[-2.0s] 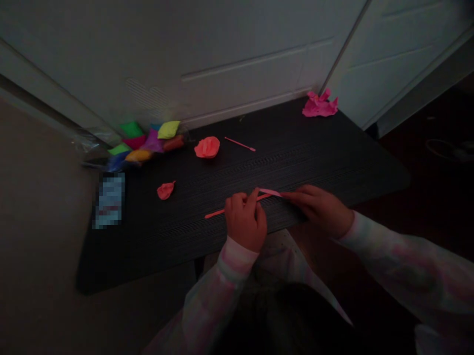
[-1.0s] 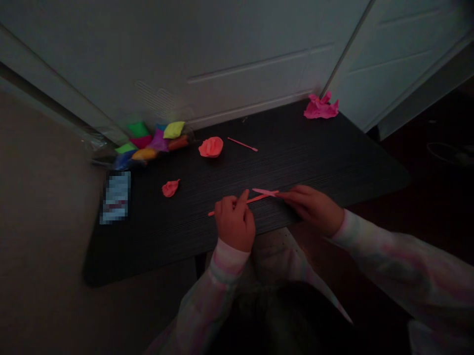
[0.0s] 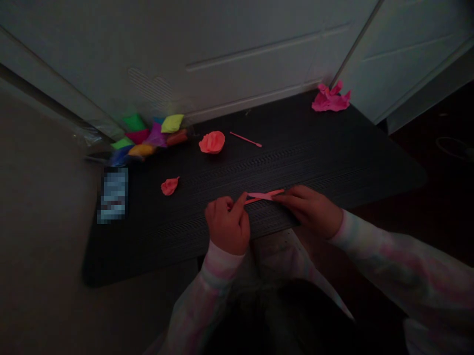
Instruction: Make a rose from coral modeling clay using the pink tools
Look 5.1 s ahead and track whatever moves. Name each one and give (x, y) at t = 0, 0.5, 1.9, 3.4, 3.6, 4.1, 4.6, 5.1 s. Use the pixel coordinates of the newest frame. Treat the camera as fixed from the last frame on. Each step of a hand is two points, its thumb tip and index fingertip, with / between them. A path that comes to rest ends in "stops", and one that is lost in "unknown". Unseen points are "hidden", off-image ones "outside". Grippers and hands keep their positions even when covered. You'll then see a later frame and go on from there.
pink plastic clay knife: (268, 197) (265, 201) (257, 200) (241, 213) (241, 212) (236, 211) (230, 214) (232, 209)
long coral clay strip: (250, 201) (250, 200) (242, 206) (246, 205) (248, 204) (246, 205) (245, 206) (236, 208)
left hand: (242, 208)/(246, 193) (251, 210)/(255, 201) (227, 215)/(229, 199) (227, 225)/(230, 210) (230, 223)/(232, 211) (202, 234)/(200, 218) (216, 226)/(220, 211) (188, 238)/(185, 221)
right hand: (288, 206)/(272, 199) (286, 209)/(267, 202) (274, 208)/(260, 201) (261, 218)/(245, 212) (262, 218)/(246, 213) (253, 215)/(239, 210) (250, 221)/(236, 215) (247, 213)/(237, 209)

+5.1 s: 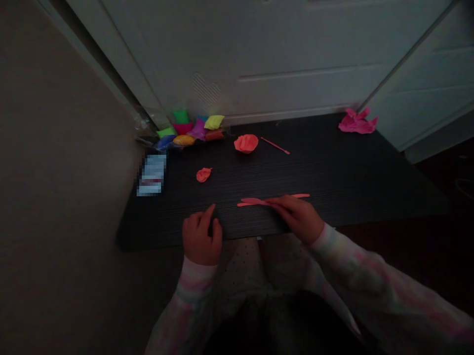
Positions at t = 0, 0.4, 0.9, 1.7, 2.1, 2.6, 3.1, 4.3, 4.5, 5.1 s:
pink plastic clay knife: (262, 202) (257, 203) (254, 216) (256, 212) (256, 212) (284, 191) (313, 176) (313, 176) (313, 176) (317, 182)
long coral clay strip: (267, 201) (267, 201) (267, 201) (268, 202) (268, 202) (267, 202) (273, 200) (285, 209) (287, 209) (300, 214)
left hand: (217, 222)/(217, 206) (218, 223)/(219, 209) (234, 206)/(234, 200) (236, 217)/(243, 206) (241, 217)/(246, 208) (225, 213)/(227, 203) (237, 208)/(238, 204) (228, 207)/(238, 206) (223, 209)/(237, 205) (226, 206)/(233, 200)
right hand: (275, 208)/(265, 203) (267, 203)/(264, 203) (262, 223)/(262, 223) (262, 215)/(271, 224) (260, 214)/(270, 226) (300, 199)/(294, 203) (310, 194)/(305, 188) (306, 197)/(298, 197) (314, 193)/(305, 191) (326, 185)/(322, 187)

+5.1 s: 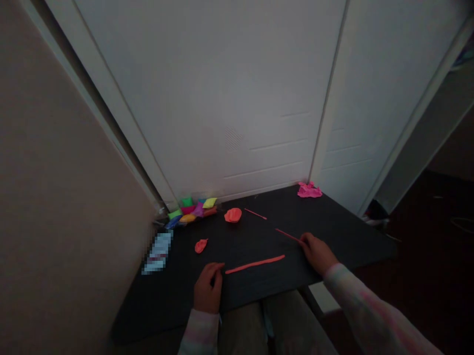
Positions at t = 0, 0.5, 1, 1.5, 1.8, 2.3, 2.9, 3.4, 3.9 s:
pink plastic clay knife: (293, 238) (293, 253) (293, 250) (290, 253) (290, 254) (293, 248) (288, 257) (289, 249) (286, 259)
long coral clay strip: (256, 263) (256, 263) (256, 263) (264, 256) (251, 259) (245, 261) (249, 263) (268, 256) (243, 263)
left hand: (219, 269)/(225, 263) (273, 272)/(282, 266) (262, 274)/(271, 270) (268, 270)/(278, 264) (281, 259)/(288, 252) (267, 253)/(274, 243) (277, 262)/(285, 253) (261, 254)/(267, 245) (272, 264)/(279, 255)
right hand: (300, 240)/(299, 242) (301, 255)/(298, 258) (304, 259)/(294, 252) (304, 266)/(294, 257) (305, 266)/(294, 259) (304, 258)/(296, 253) (301, 266)/(289, 259) (299, 255)/(291, 251) (298, 268)/(288, 261)

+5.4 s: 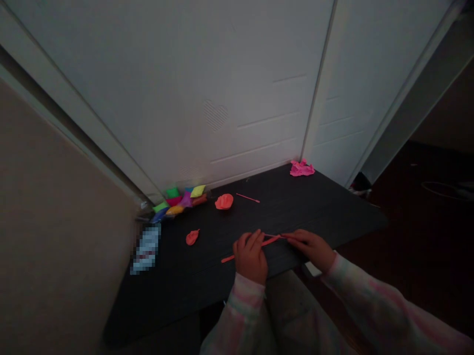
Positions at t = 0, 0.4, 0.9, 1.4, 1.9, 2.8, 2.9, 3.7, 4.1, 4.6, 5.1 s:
pink plastic clay knife: (276, 236) (276, 243) (275, 241) (270, 245) (272, 247) (269, 247) (269, 246) (265, 249) (265, 250) (258, 250) (260, 252)
long coral clay strip: (233, 257) (232, 256) (230, 259) (260, 243) (261, 245) (262, 244) (261, 244) (254, 246) stops
left hand: (256, 249)/(264, 235) (260, 256)/(269, 244) (254, 251)/(262, 238) (254, 259)/(261, 243) (256, 255)/(262, 243) (257, 257)/(263, 244) (258, 256)/(263, 245) (252, 259)/(258, 247) (248, 257)/(254, 246) (243, 263)/(249, 247) (248, 263)/(252, 249)
right hand: (287, 240)/(279, 238) (287, 251)/(278, 246) (286, 245)/(278, 242) (283, 253)/(273, 247) (284, 253)/(273, 247) (283, 256)/(269, 247) (283, 256)/(268, 248) (279, 258)/(264, 250) (277, 253)/(267, 249) (274, 260)/(261, 252) (273, 258)/(261, 254)

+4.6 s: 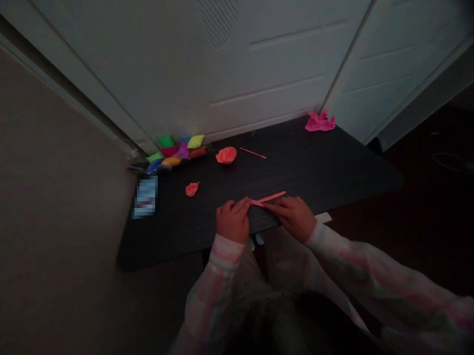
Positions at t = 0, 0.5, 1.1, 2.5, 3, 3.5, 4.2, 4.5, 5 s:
pink plastic clay knife: (260, 204) (261, 206) (254, 205) (255, 208) (249, 205) (248, 208) (248, 205) (243, 209) (242, 210)
left hand: (244, 214)/(251, 201) (248, 214)/(253, 203) (243, 217)/(248, 203) (243, 218)/(249, 204) (220, 220)/(225, 206) (234, 223)/(239, 208) (218, 216)/(224, 206) (219, 218)/(224, 207) (232, 220)/(239, 210)
right hand: (275, 213)/(263, 205) (275, 212)/(263, 208) (269, 213)/(257, 207) (266, 210)/(255, 207) (263, 209)/(253, 205) (263, 215)/(252, 210) (262, 209)/(251, 205) (255, 215)/(245, 209) (257, 216)/(244, 212)

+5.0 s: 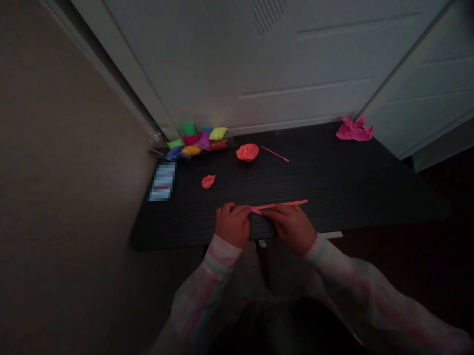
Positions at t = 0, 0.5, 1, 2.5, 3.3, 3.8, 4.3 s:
pink plastic clay knife: (258, 211) (254, 204) (250, 211) (249, 215) (324, 183) (332, 186) (332, 186)
left hand: (245, 219)/(254, 210) (228, 211)/(234, 202) (237, 219)/(245, 207) (230, 218)/(239, 207) (239, 212)/(239, 209) (235, 212)/(238, 208) (241, 212)/(242, 211)
right hand: (272, 220)/(259, 213) (269, 214)/(258, 206) (264, 222)/(252, 214) (265, 225)/(252, 216) (324, 196)/(317, 188) (306, 203)/(303, 197) (306, 202)/(302, 200)

